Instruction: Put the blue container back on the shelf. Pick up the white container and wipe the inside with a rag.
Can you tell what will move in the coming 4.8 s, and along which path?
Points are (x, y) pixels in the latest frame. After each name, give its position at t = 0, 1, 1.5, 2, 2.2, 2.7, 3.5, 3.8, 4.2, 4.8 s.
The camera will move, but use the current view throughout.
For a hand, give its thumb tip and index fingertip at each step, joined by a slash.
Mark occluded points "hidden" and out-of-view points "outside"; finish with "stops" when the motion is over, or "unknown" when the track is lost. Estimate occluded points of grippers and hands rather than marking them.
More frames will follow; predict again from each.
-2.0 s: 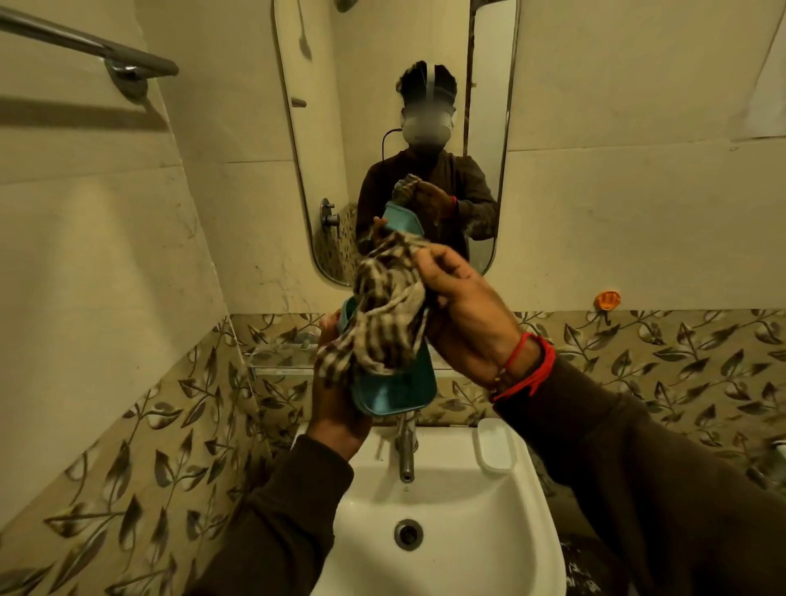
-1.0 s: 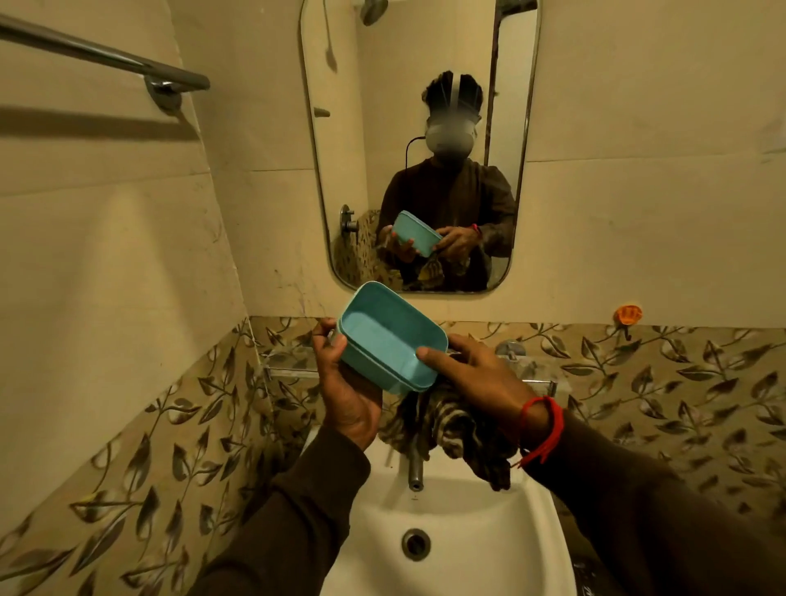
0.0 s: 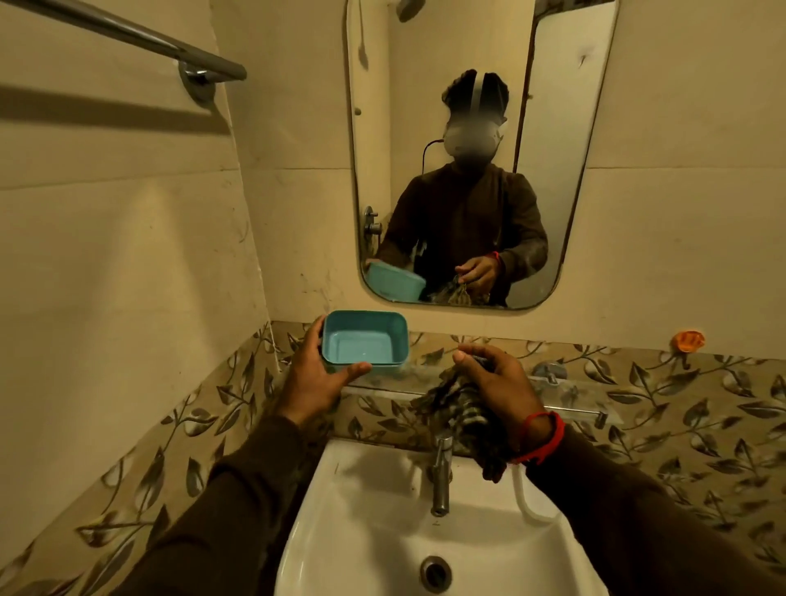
white plastic container: (536, 498) (536, 498) (536, 498) (536, 498) (536, 498) (536, 498) (544, 490) (514, 440) (474, 417) (466, 405)
checkered rag: (467, 415) (483, 486) (489, 471) (473, 483) (477, 499) (474, 500) (464, 497) (511, 495) (488, 465) (472, 452)
left hand: (369, 367)/(336, 315) (366, 360)/(355, 338) (461, 420)/(458, 390) (476, 444)/(472, 441) (481, 450)/(476, 447) (476, 458)/(467, 454) (451, 459)/(451, 449) (499, 458)/(502, 457) (477, 434)/(488, 433) (434, 411)/(421, 377)
right hand: (456, 353)/(455, 351) (468, 418)/(463, 430) (480, 430)/(488, 403) (494, 453)/(497, 439) (521, 468)/(520, 466) (546, 500)/(565, 493) (551, 493)/(547, 484) (517, 468)/(521, 462) (490, 447)/(487, 425) (477, 431)/(476, 414)

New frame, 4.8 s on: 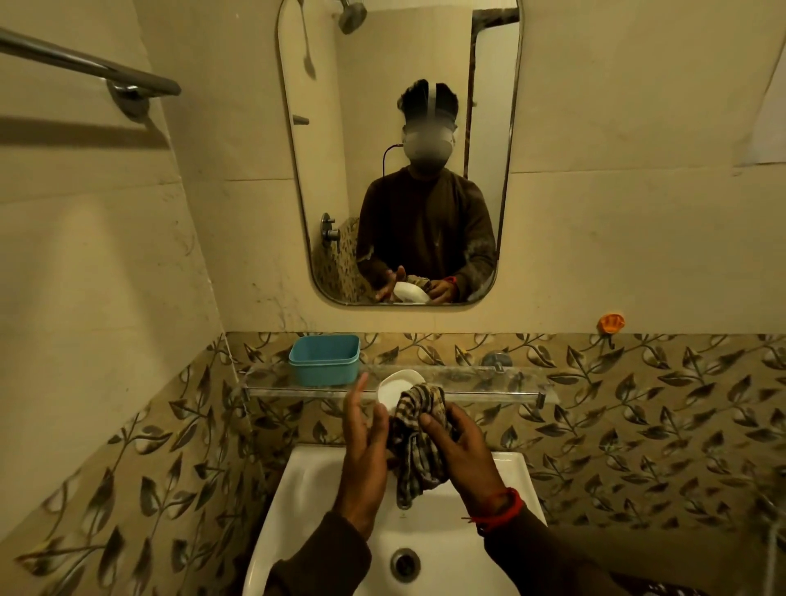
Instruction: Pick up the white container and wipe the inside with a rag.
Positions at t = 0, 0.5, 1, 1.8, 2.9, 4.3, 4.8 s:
white plastic container: (402, 394) (379, 401) (378, 412) (407, 423) (407, 391) (418, 420) (429, 401)
checkered rag: (420, 440) (400, 450) (429, 406) (399, 377) (400, 432) (404, 379) (424, 366)
left hand: (381, 404)/(368, 375) (344, 368)/(399, 383) (332, 366)/(392, 374) (363, 361)/(425, 371) (363, 339)/(421, 354) (378, 355)/(431, 366) (380, 342)/(437, 347)
right hand: (423, 420)/(422, 404) (403, 431)/(403, 401) (419, 391)/(428, 361) (392, 380)/(404, 359) (391, 440)/(387, 419) (397, 383)/(404, 358) (415, 352)/(427, 334)

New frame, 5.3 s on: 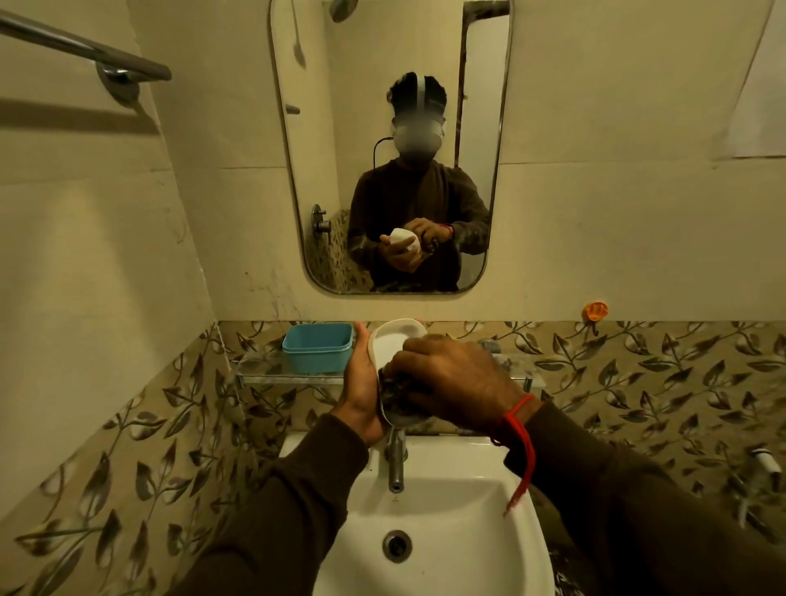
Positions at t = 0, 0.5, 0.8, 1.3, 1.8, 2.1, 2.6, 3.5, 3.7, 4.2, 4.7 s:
white plastic container: (398, 362) (388, 368) (392, 374) (392, 375) (399, 390) (408, 400) (400, 392) (394, 371) (392, 376) (409, 395) (410, 378)
checkered rag: (400, 393) (391, 408) (397, 389) (395, 419) (392, 368) (397, 366) (395, 379) (387, 410) (401, 399) (398, 360) (411, 347)
left hand: (355, 322)/(419, 337) (345, 324)/(405, 337) (352, 333)/(417, 347) (350, 336)/(409, 352) (359, 339)/(418, 346) (373, 346)/(427, 352) (355, 341)/(415, 348) (349, 323)/(409, 346) (348, 333)/(413, 350) (365, 334)/(422, 350) (363, 321)/(422, 329)
right hand: (397, 394)/(386, 364) (380, 407)/(379, 382) (380, 361)/(384, 352) (379, 423)/(376, 408) (382, 362)/(388, 343) (386, 349)/(390, 332) (377, 372)/(372, 348) (386, 426)/(380, 403) (403, 404)/(398, 367) (395, 358)/(395, 336) (409, 347)/(411, 317)

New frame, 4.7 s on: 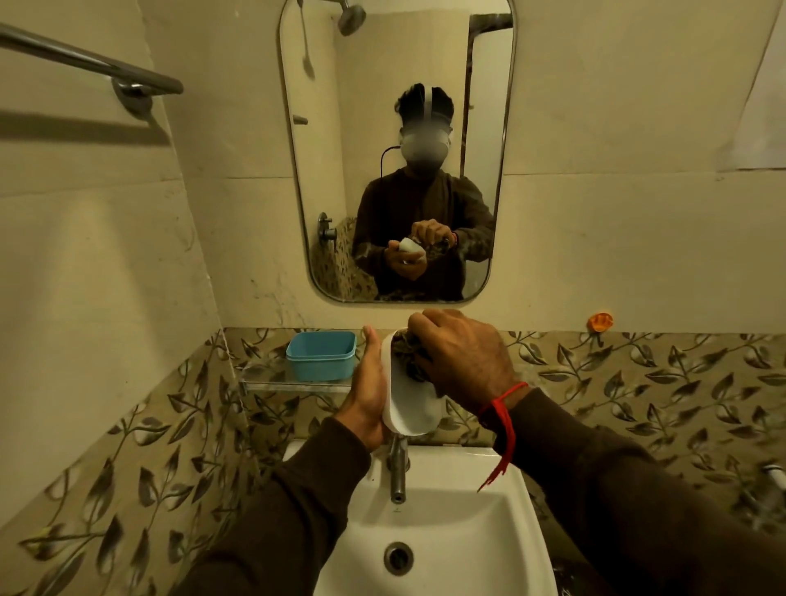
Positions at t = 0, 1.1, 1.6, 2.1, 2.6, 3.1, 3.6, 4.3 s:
white plastic container: (411, 387) (403, 365) (391, 356) (406, 375) (413, 379) (395, 365) (421, 392) (401, 379)
checkered rag: (413, 356) (406, 394) (403, 368) (406, 356) (404, 341) (405, 404) (412, 356) (415, 382)
left hand: (366, 329)/(424, 338) (360, 322)/(423, 342) (349, 313)/(409, 324) (361, 320)/(426, 332) (371, 321)/(422, 326) (355, 323)/(414, 340) (377, 329)/(428, 339) (364, 331)/(417, 342)
right hand: (411, 357)/(413, 326) (397, 386)/(393, 364) (399, 366)/(405, 332) (385, 340)/(392, 325) (399, 326)/(405, 312) (402, 411)/(392, 384) (403, 352)/(407, 331) (409, 376)/(412, 347)

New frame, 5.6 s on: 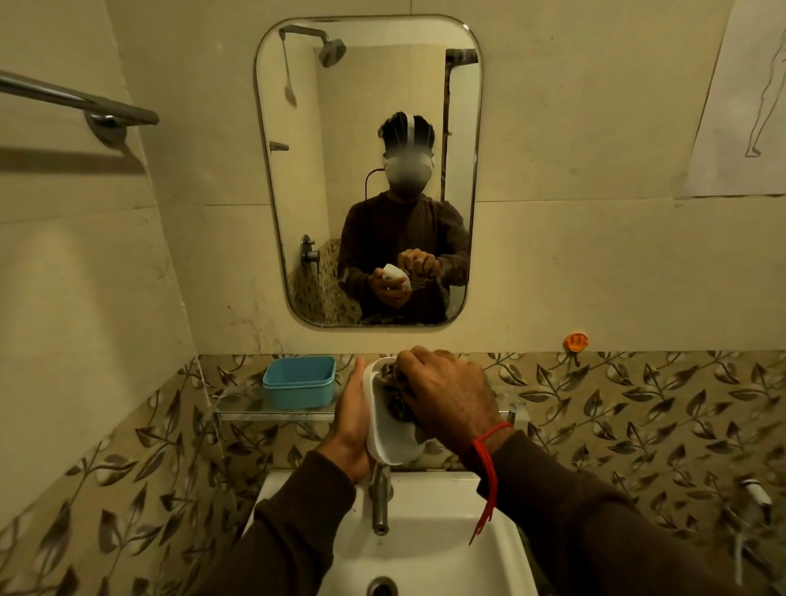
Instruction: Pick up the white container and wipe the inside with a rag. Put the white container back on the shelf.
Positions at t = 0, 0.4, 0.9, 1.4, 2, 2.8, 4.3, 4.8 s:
white plastic container: (393, 417) (381, 406) (362, 379) (379, 383) (391, 372) (389, 391) stops
checkered rag: (398, 391) (385, 457) (441, 415) (433, 440) (434, 403) (450, 405) (349, 457) (342, 464)
left hand: (358, 360)/(410, 370) (341, 368)/(398, 385) (318, 362)/(346, 356) (335, 372)/(360, 363) (357, 368)/(355, 359) (369, 381)/(359, 379) (355, 444)/(353, 436) unknown
right hand: (404, 417)/(402, 361) (371, 444)/(370, 434) (443, 348)/(411, 376) (415, 382)/(414, 396) (418, 363)/(427, 370) (430, 378)/(447, 377) (375, 441)/(366, 439) (364, 443)/(364, 414)

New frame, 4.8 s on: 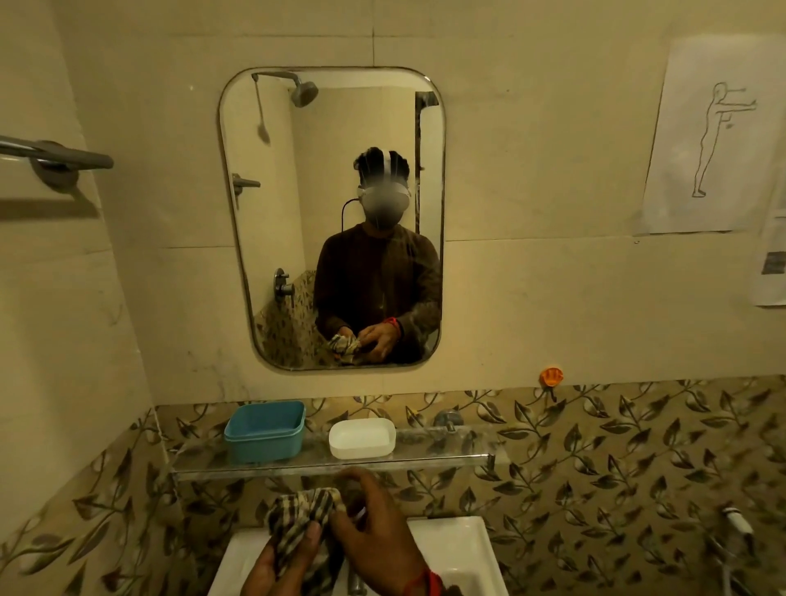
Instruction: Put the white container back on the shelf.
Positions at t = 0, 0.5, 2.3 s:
checkered rag: (307, 535) (311, 556) (257, 541)
right hand: (331, 508)/(332, 472) (314, 517)/(311, 510) (284, 545)/(287, 523)

